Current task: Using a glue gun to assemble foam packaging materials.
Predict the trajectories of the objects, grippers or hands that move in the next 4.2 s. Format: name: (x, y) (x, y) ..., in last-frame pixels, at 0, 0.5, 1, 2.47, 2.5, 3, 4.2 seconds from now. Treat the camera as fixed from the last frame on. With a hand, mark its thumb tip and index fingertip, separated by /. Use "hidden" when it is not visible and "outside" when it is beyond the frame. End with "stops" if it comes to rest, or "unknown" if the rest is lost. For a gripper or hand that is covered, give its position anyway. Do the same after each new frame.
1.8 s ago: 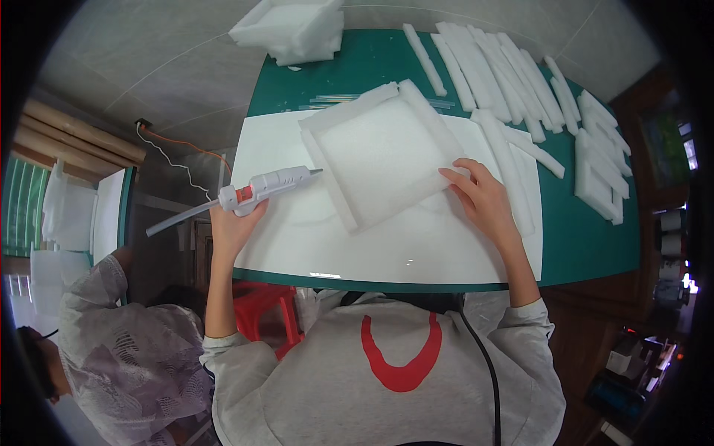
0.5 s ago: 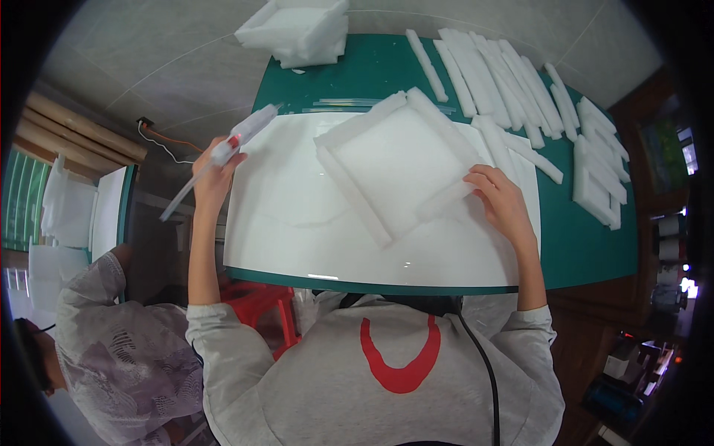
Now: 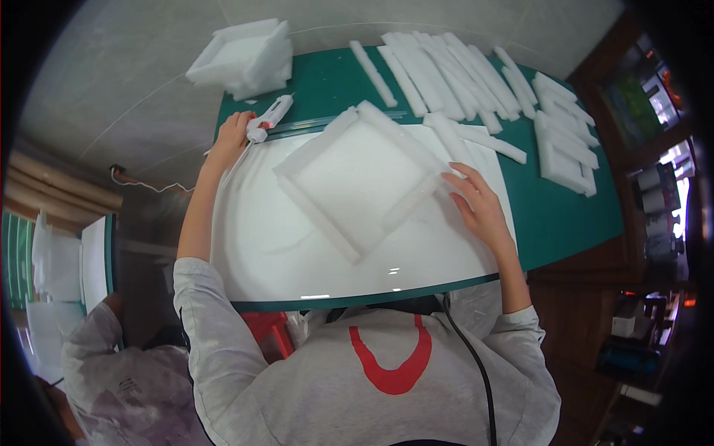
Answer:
long white foam strip: (455, 151) (470, 143) (407, 117) (348, 163) (351, 162) (355, 162) (347, 166)
left hand: (248, 134)/(252, 115) (242, 140)/(259, 118) (203, 165)/(212, 152) (299, 230)/(308, 215) (299, 230)/(308, 215) (304, 226)/(307, 215) (294, 238)/(316, 209)
right hand: (453, 203)/(444, 187) (484, 195)/(492, 177) (480, 140)/(474, 111) (413, 121)/(396, 114) (417, 113)/(401, 106) (410, 122)/(413, 118) (418, 139)/(395, 140)

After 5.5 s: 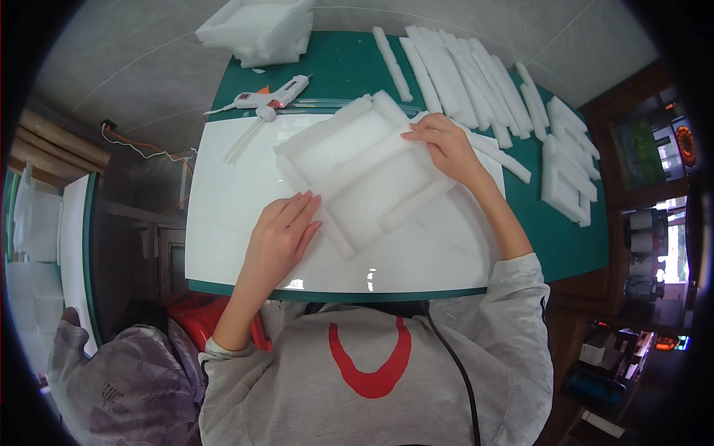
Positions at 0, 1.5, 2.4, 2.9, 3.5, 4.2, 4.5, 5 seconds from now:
left hand: (315, 224)/(315, 200) (314, 231)/(317, 199) (286, 236)/(316, 199) (285, 233)/(317, 197) (291, 232)/(317, 198) (287, 231)/(319, 194) (291, 231)/(318, 197) (304, 259)/(273, 218)

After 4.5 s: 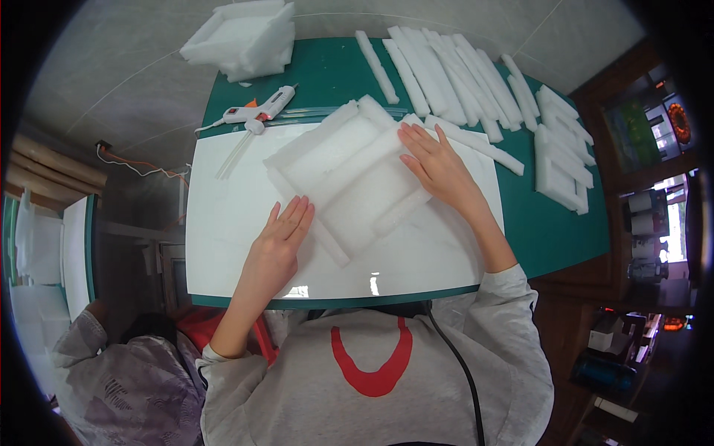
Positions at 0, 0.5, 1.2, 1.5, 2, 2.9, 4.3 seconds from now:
white foam tray: (353, 178) (355, 178) (444, 163) (581, 162) (588, 149) stops
long white foam strip: (355, 166) (356, 168) (462, 150) (597, 161) (599, 144) stops
white foam tray: (236, 32) (236, 32) (236, 32) (236, 32) (236, 32) (240, 32) (366, 200)
left hand: (286, 241)/(310, 207) (301, 268)/(268, 229) (369, 265)/(357, 187) (350, 252)/(348, 189) (336, 252)/(339, 199) (197, 42)/(183, 56) (294, 235)/(289, 217)

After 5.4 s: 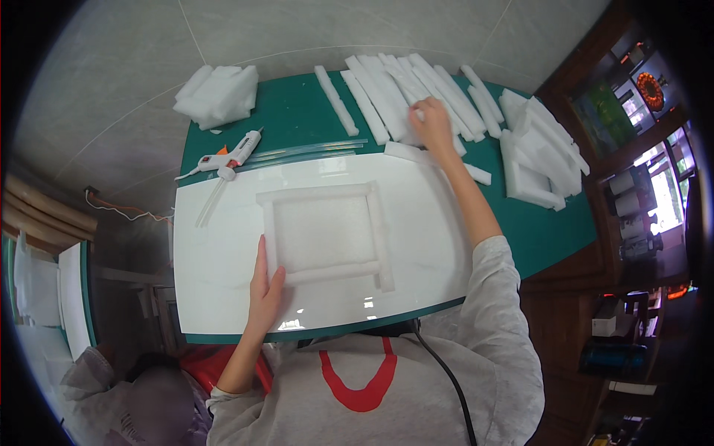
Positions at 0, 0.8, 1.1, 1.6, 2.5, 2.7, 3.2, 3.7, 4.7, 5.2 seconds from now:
long white foam strip: (406, 89) (323, 96) (322, 225) (333, 225) (381, 124) stops
long white foam strip: hidden hidden hidden (485, 113) (482, 103) (487, 102) (466, 56) (316, 222) (456, 88) (456, 88)
left hand: (280, 271)/(263, 237) (262, 265)/(249, 237) (242, 252)/(240, 227) (257, 250)/(253, 225) (239, 263)/(239, 251) (242, 266)/(244, 257) (235, 265)/(238, 258) (252, 242)/(247, 219) (232, 265)/(223, 245) (235, 258)/(229, 243)
right hand: (409, 114)/(414, 108) (398, 135)/(396, 117) (408, 223)/(404, 214) (413, 230)/(407, 217) (478, 117)/(476, 115) (476, 119)/(479, 118) (469, 94)/(477, 92) (398, 224)/(393, 209) (493, 113)/(499, 111) (496, 111)/(504, 110)

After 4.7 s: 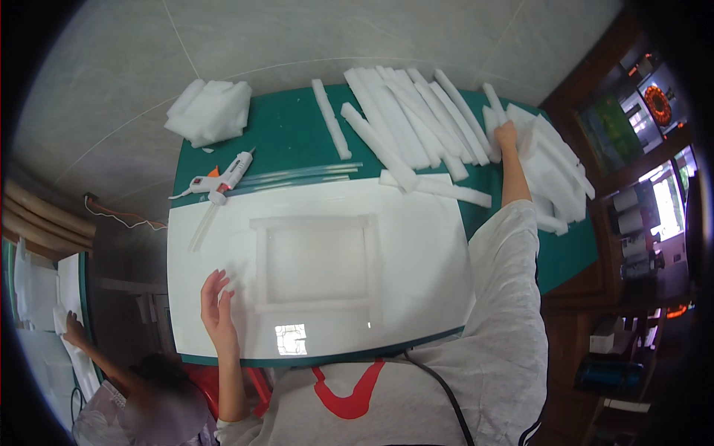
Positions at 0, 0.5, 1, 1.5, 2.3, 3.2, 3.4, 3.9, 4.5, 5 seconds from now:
long white foam strip: (494, 105) (498, 106) (320, 240) (326, 271) (458, 148) (447, 130) (457, 152) stops
short wide white foam strip: (491, 132) (491, 132) (491, 132) (491, 132) (491, 132) (491, 132) (491, 132) (491, 132) (484, 116) (488, 119)
left hand: (224, 293)/(216, 272) (228, 286)/(222, 270) (231, 284)/(224, 261) (256, 276)/(248, 250) (243, 282)/(234, 255) (245, 289)/(236, 262) (243, 287)/(233, 262) (240, 287)/(229, 261) (240, 288)/(229, 263) (240, 293)/(228, 270)
right hand: (497, 127)/(502, 125) (500, 125)/(508, 124) (417, 241)/(409, 216) (395, 268)/(392, 241) (471, 148)/(474, 138) (448, 149)/(456, 125) (448, 141)/(447, 120) (480, 142)/(488, 131) (486, 128)/(494, 120) (492, 136)/(497, 130)

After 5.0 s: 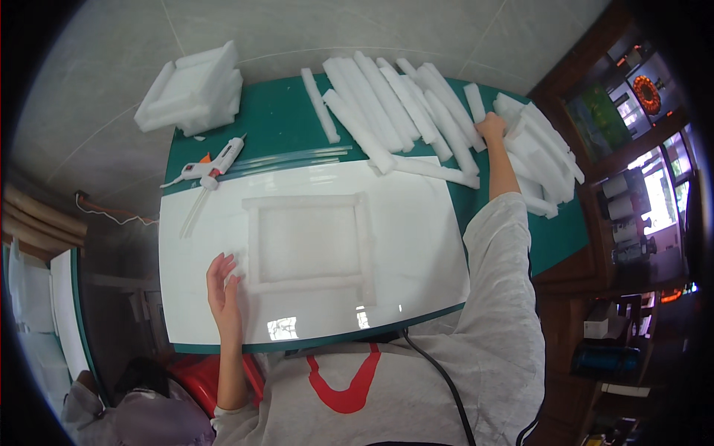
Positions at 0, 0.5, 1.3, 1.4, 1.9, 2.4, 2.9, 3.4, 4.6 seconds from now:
white foam tray: (308, 243) (308, 243) (308, 243) (308, 243) (301, 243) (269, 254) stops
short wide white foam strip: (476, 107) (354, 105) (308, 236) (304, 240) (297, 239) (261, 251) (266, 248) (343, 114) hidden
long white foam strip: hidden hidden (403, 104) (403, 104) (403, 104) (403, 104) (403, 104) (403, 104) (398, 84)
left hand: (232, 277)/(221, 255) (231, 270)/(222, 248) (250, 247)/(249, 227) (246, 249)/(244, 230) (241, 252)/(237, 236) (221, 285)/(211, 267) (223, 284)/(214, 264) (215, 280)/(207, 258) (330, 386)/(342, 377)
right hand: (481, 126)/(485, 120) (426, 156)/(429, 134) (381, 244)/(375, 223) (378, 244)/(373, 225) (370, 234)/(362, 214) (328, 225)/(316, 211) (331, 230)/(319, 210) (386, 169)/(396, 152) (439, 138)/(449, 119)

